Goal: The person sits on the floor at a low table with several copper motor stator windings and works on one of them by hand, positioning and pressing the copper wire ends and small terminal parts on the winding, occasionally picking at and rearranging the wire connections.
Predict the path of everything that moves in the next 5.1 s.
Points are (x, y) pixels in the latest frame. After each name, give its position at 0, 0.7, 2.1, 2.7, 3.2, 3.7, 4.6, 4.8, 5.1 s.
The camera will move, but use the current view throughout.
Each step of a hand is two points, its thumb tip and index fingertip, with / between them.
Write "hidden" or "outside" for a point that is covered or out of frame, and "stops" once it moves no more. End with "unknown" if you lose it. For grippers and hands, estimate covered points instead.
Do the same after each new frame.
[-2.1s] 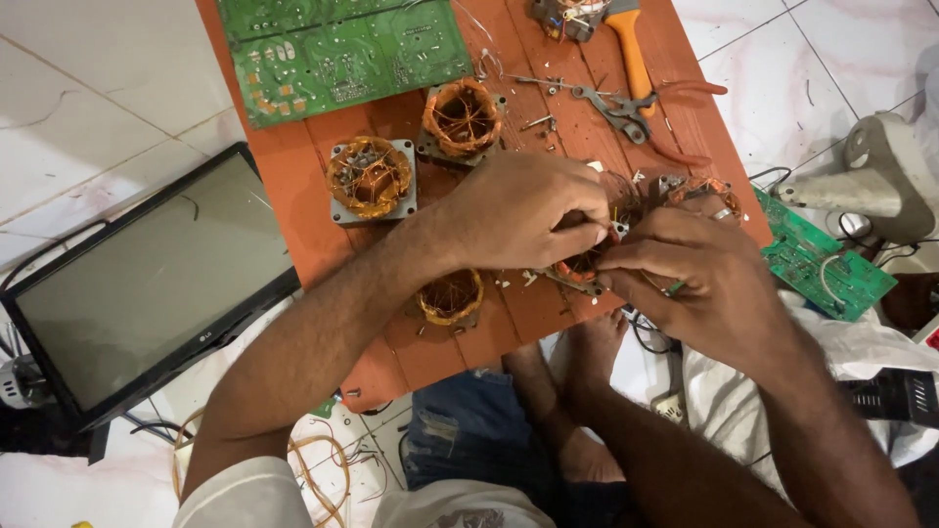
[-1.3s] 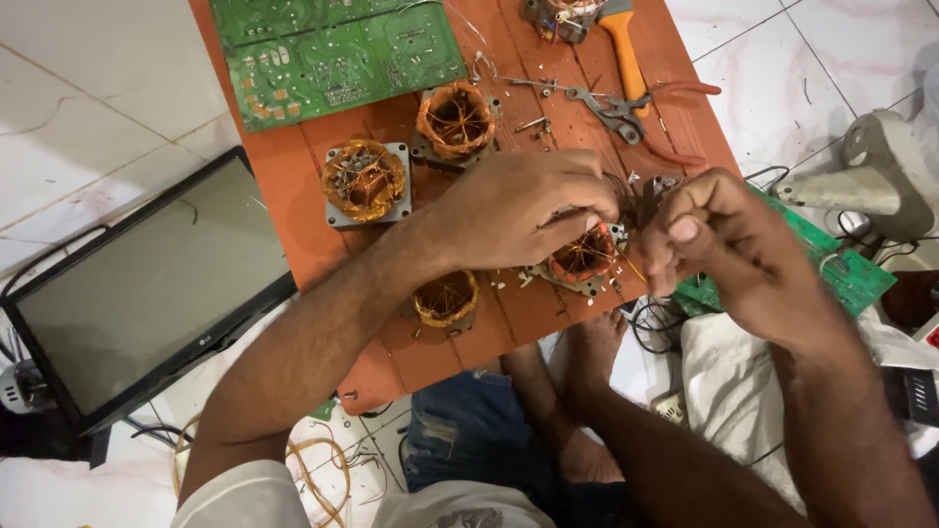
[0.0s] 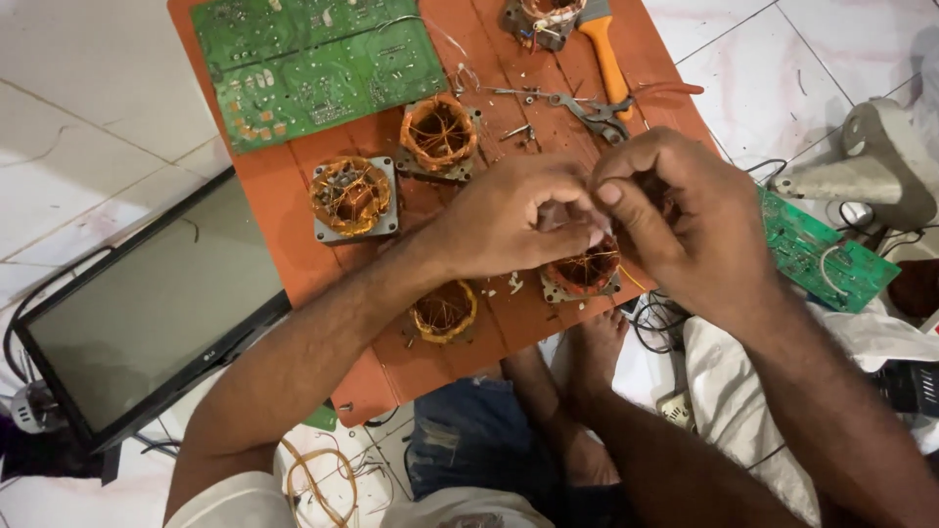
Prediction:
left hand: (591, 239)/(587, 227) (593, 211)/(592, 209) (591, 210)/(582, 213) (570, 222)/(569, 212) (575, 221)/(559, 219) (575, 221)/(565, 217) stops
right hand: (603, 192)/(610, 188) (608, 241)/(607, 211) (620, 221)/(621, 216) (638, 244)/(640, 240) (629, 246)/(630, 238) stops

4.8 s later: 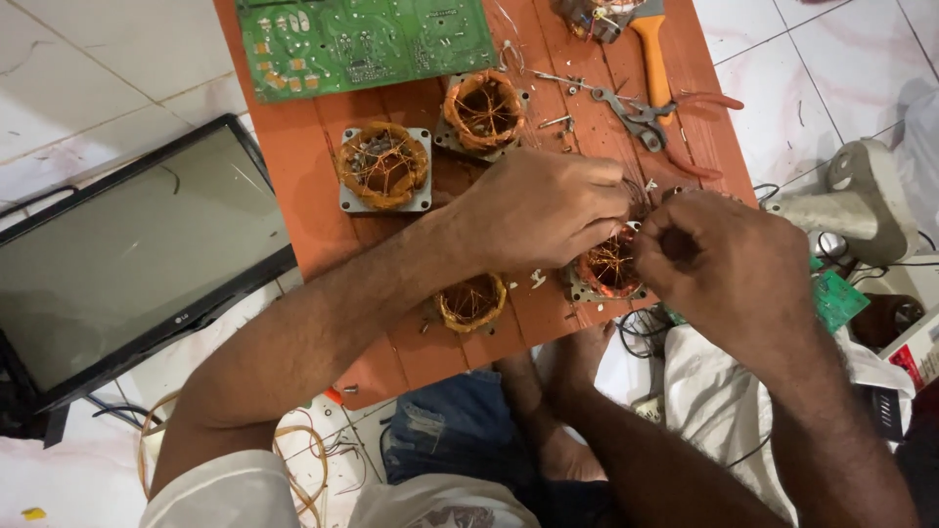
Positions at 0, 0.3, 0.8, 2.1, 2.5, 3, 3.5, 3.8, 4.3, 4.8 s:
left hand: (612, 220)/(600, 218) (615, 221)/(603, 220) (614, 221)/(606, 221) (603, 230)/(613, 205) (609, 233)/(606, 215) (607, 225)/(606, 213) (630, 229)/(618, 215) (614, 228)/(618, 218) (603, 225)/(598, 218) (606, 212)/(597, 208)
right hand: (656, 245)/(662, 246) (661, 247)/(661, 243) (655, 240)/(654, 235) (684, 222)/(668, 221) (675, 251)/(663, 249) (659, 243)/(646, 224) (646, 243)/(644, 227) (647, 241)/(646, 220) (666, 236)/(652, 214) (668, 241)/(665, 231)

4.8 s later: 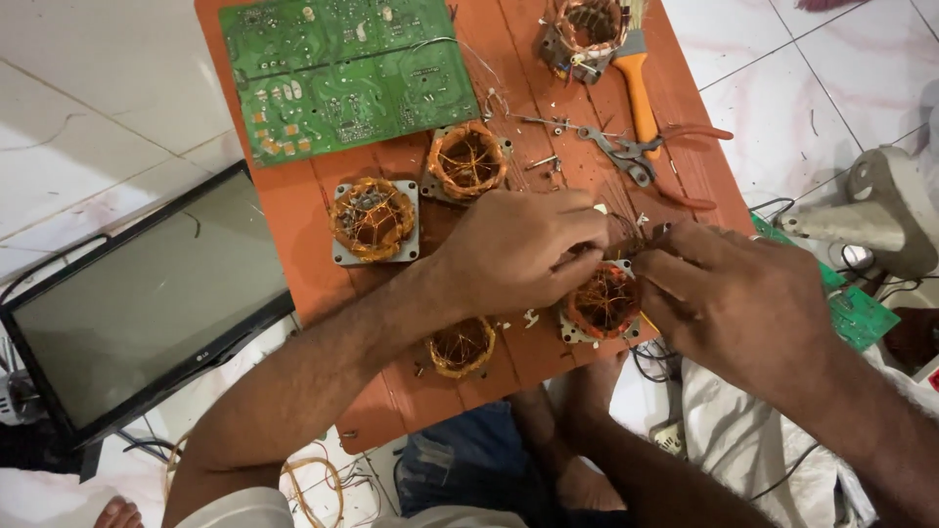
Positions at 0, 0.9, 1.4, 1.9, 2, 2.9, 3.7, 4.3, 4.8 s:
left hand: (592, 253)/(583, 249) (590, 265)/(612, 236) (594, 264)/(591, 249) (590, 275)/(592, 257) (589, 275)/(595, 258) (594, 283)/(584, 285) (595, 273)/(597, 264) (595, 268)/(597, 259) (617, 269)/(620, 257)

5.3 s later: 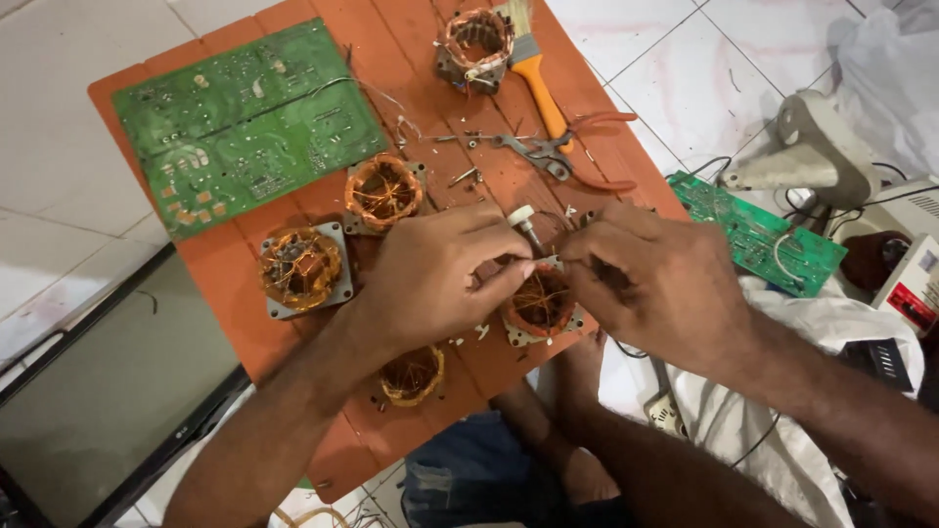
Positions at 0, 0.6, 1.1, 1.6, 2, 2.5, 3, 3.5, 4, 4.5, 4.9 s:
reddish copper stator winding with lead wires: (540, 302) (541, 303) (527, 302) (526, 309) (521, 311) (529, 308) stops
right hand: (582, 270)/(574, 259) (566, 271)/(558, 261) (570, 276)/(572, 269) (555, 277)/(560, 268) (552, 275)/(554, 266) (569, 273)/(573, 266) (572, 270)/(565, 260) (572, 272)/(564, 262) (567, 268)/(557, 254) (581, 265)/(571, 257) (566, 273)/(553, 260)

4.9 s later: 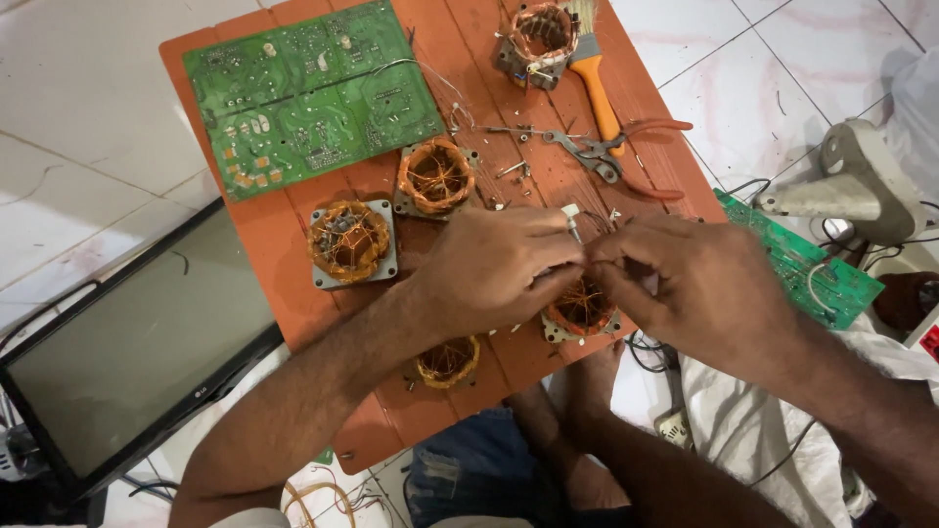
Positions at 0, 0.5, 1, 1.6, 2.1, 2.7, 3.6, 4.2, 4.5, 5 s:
left hand: (568, 271)/(564, 266) (570, 261)/(570, 251) (570, 260)/(564, 248) (569, 266)/(562, 256) (570, 270)/(565, 261) (573, 266)/(565, 264) (568, 266)/(565, 265) (580, 252)/(570, 249) (577, 244)/(570, 239) (574, 264)/(577, 245)
right hand: (615, 274)/(603, 259) (626, 278)/(621, 266) (611, 275)/(607, 264) (613, 277)/(608, 263) (614, 273)/(606, 261) (610, 276)/(605, 265) (608, 275)/(603, 269) (604, 274)/(596, 265) (594, 263)/(595, 274) (618, 248)/(603, 249)

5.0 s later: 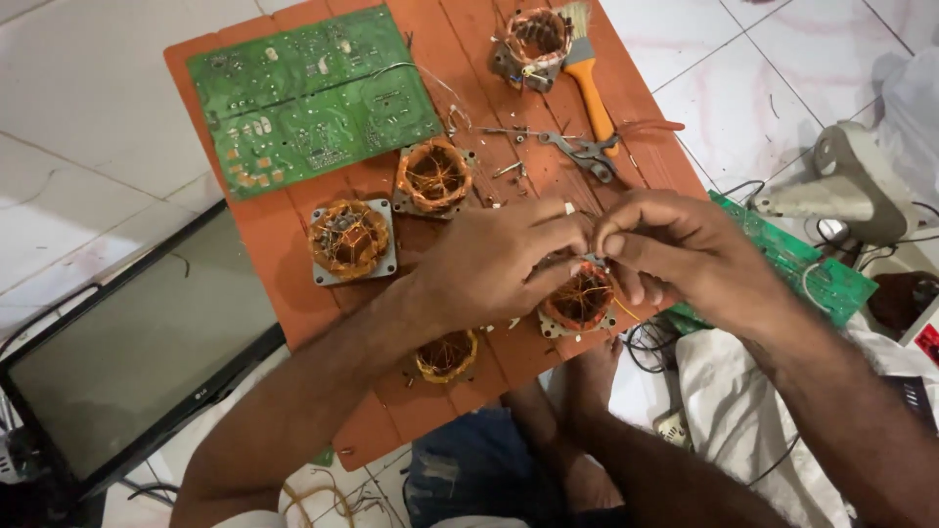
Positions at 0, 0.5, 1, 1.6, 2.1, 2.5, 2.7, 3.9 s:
left hand: (570, 264)/(572, 245) (563, 272)/(567, 259) (564, 276)/(578, 257) (569, 278)/(581, 271) (584, 277)/(587, 263) (584, 270)/(578, 256) (573, 274)/(580, 261) (584, 265)/(570, 261)
right hand: (613, 248)/(598, 249) (614, 269)/(601, 269) (608, 265)/(600, 262) (603, 243)/(593, 249) (595, 237)/(588, 243) (596, 232)/(587, 236) (596, 235)/(589, 238) (617, 272)/(610, 263)

